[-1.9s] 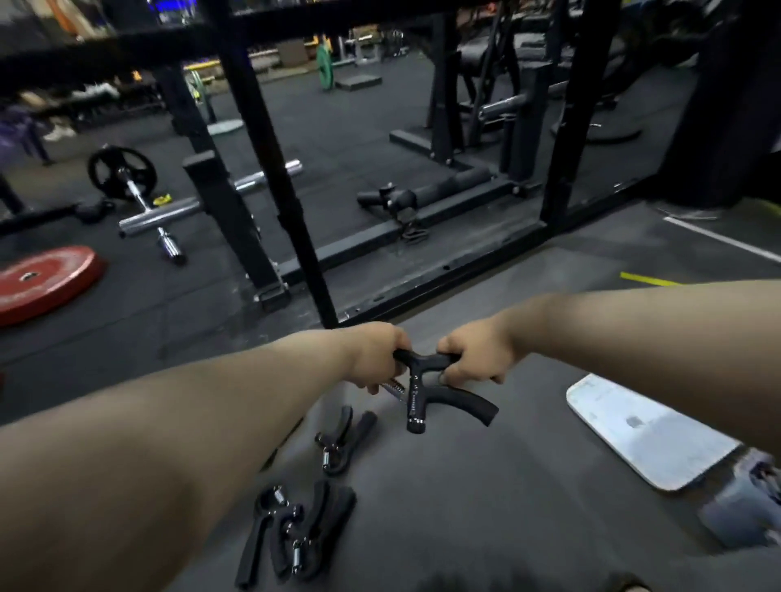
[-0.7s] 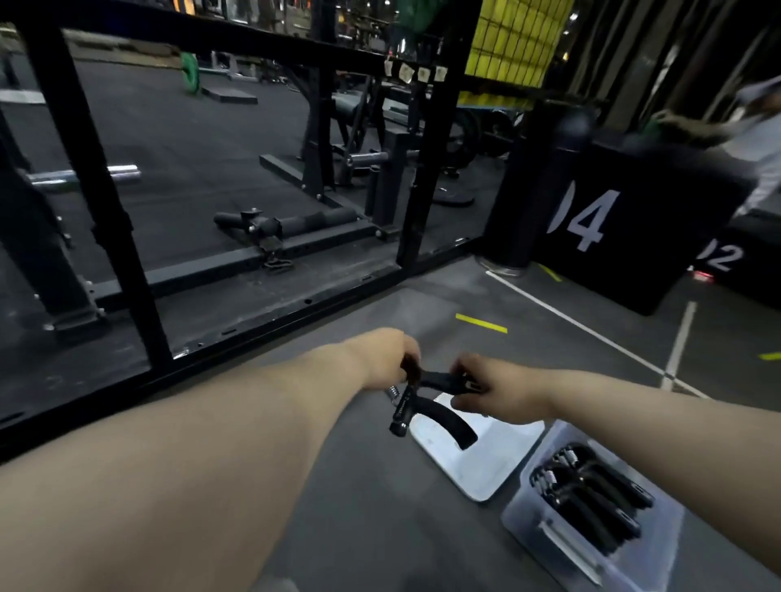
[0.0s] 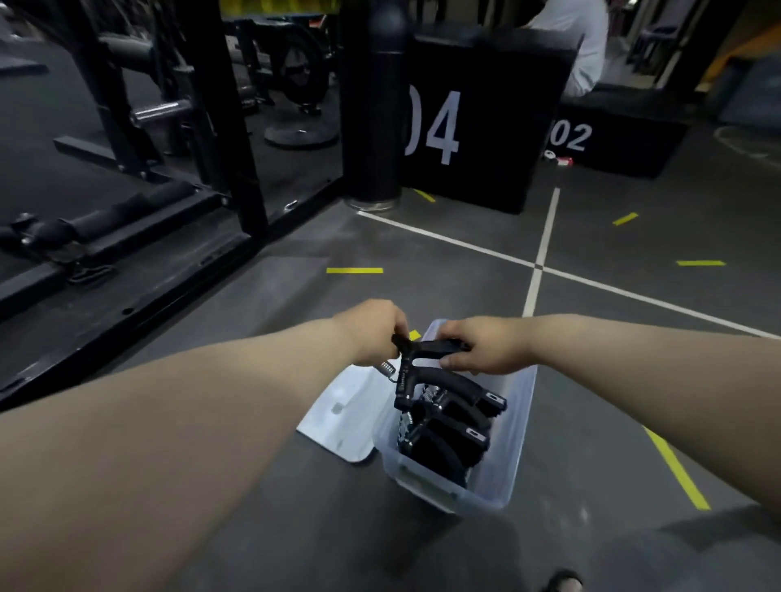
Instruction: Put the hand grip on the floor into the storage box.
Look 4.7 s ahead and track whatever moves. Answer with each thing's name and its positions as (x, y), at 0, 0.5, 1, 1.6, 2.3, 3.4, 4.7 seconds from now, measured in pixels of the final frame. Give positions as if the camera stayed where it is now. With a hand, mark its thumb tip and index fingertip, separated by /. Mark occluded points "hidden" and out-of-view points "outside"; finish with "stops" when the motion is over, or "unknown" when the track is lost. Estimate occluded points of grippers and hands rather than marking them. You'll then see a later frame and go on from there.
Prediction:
black hand grip: (427, 369) (446, 359) (468, 376) (463, 392) stops
left hand: (391, 346)/(404, 344) (415, 340)/(417, 342) (446, 355)/(445, 360) (439, 366)/(443, 368) (440, 343)/(452, 340) (108, 471)/(119, 465) outside
right hand: (440, 362)/(445, 355) (455, 353)/(462, 352) (488, 380)/(499, 375) (484, 396)/(493, 400) (471, 379)/(477, 370) (290, 421)/(295, 404) outside

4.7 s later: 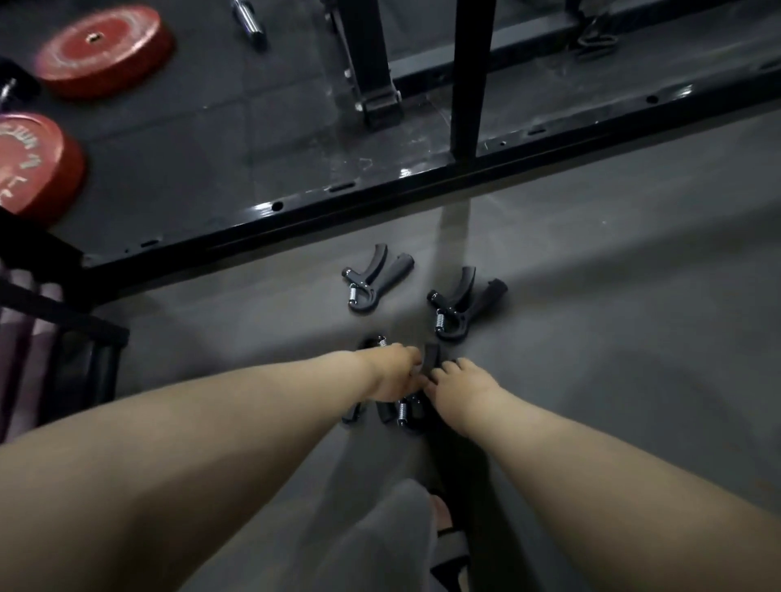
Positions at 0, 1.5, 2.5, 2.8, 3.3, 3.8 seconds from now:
black hand grip: (417, 391) outside hidden hidden hidden outside
left hand: (423, 382)/(408, 375) (716, 353)/(764, 341) outside outside outside outside
right hand: (442, 398)/(424, 373) outside unknown

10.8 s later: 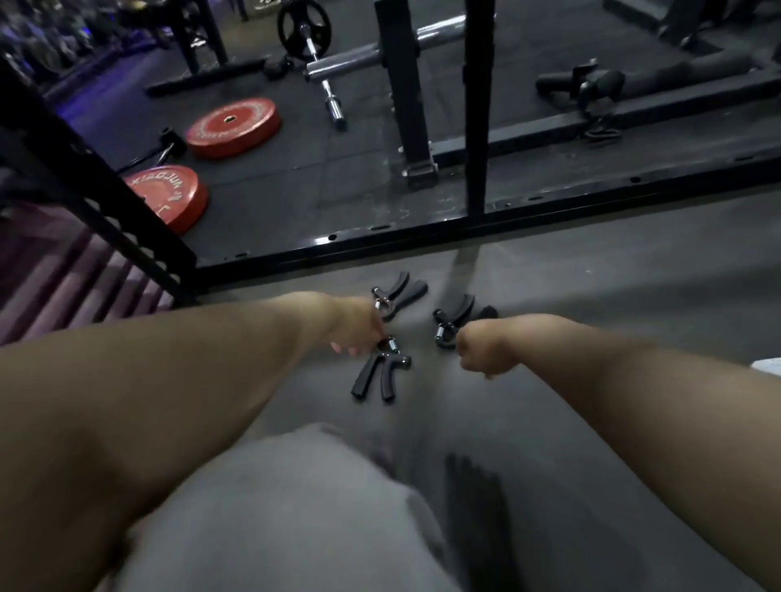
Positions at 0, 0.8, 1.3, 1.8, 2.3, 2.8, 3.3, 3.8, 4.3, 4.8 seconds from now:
black hand grip: (382, 370) (380, 358) (363, 363) (465, 371) outside outside outside outside outside outside
left hand: (368, 337)/(377, 345) (362, 376)/(359, 374) (354, 369)/(352, 377) (442, 353)/(439, 354) (709, 340)/(698, 342) outside outside outside outside outside
right hand: (474, 378)/(477, 368) (371, 378)/(387, 381) (370, 373)/(368, 374) (486, 374)/(483, 377) outside outside outside outside outside outside

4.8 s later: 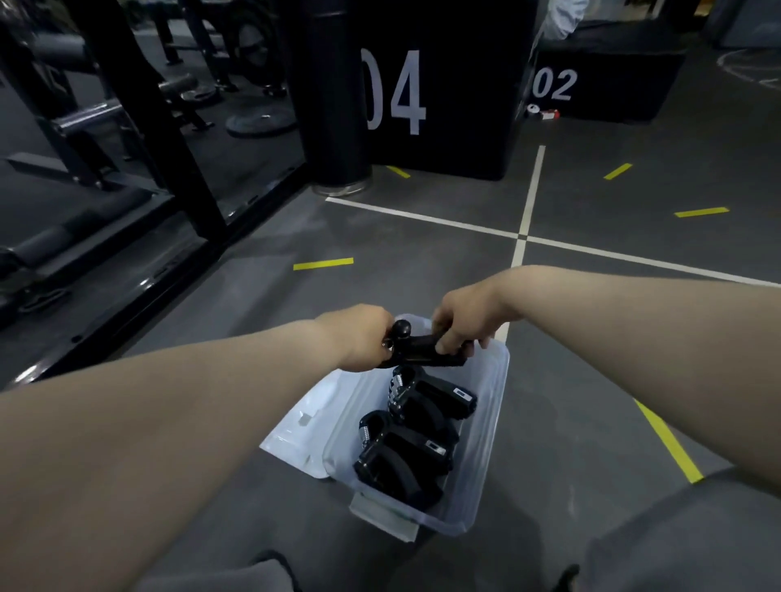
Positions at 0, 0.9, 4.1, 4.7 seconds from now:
black hand grip: (417, 348) (442, 358) hidden hidden
left hand: (388, 348)/(382, 345) (413, 342)/(415, 348) (425, 347)/(436, 362) (309, 352)/(312, 360)
right hand: (438, 347)/(440, 350) (475, 370)/(481, 377) (477, 351)/(478, 348) (352, 349)/(360, 353)

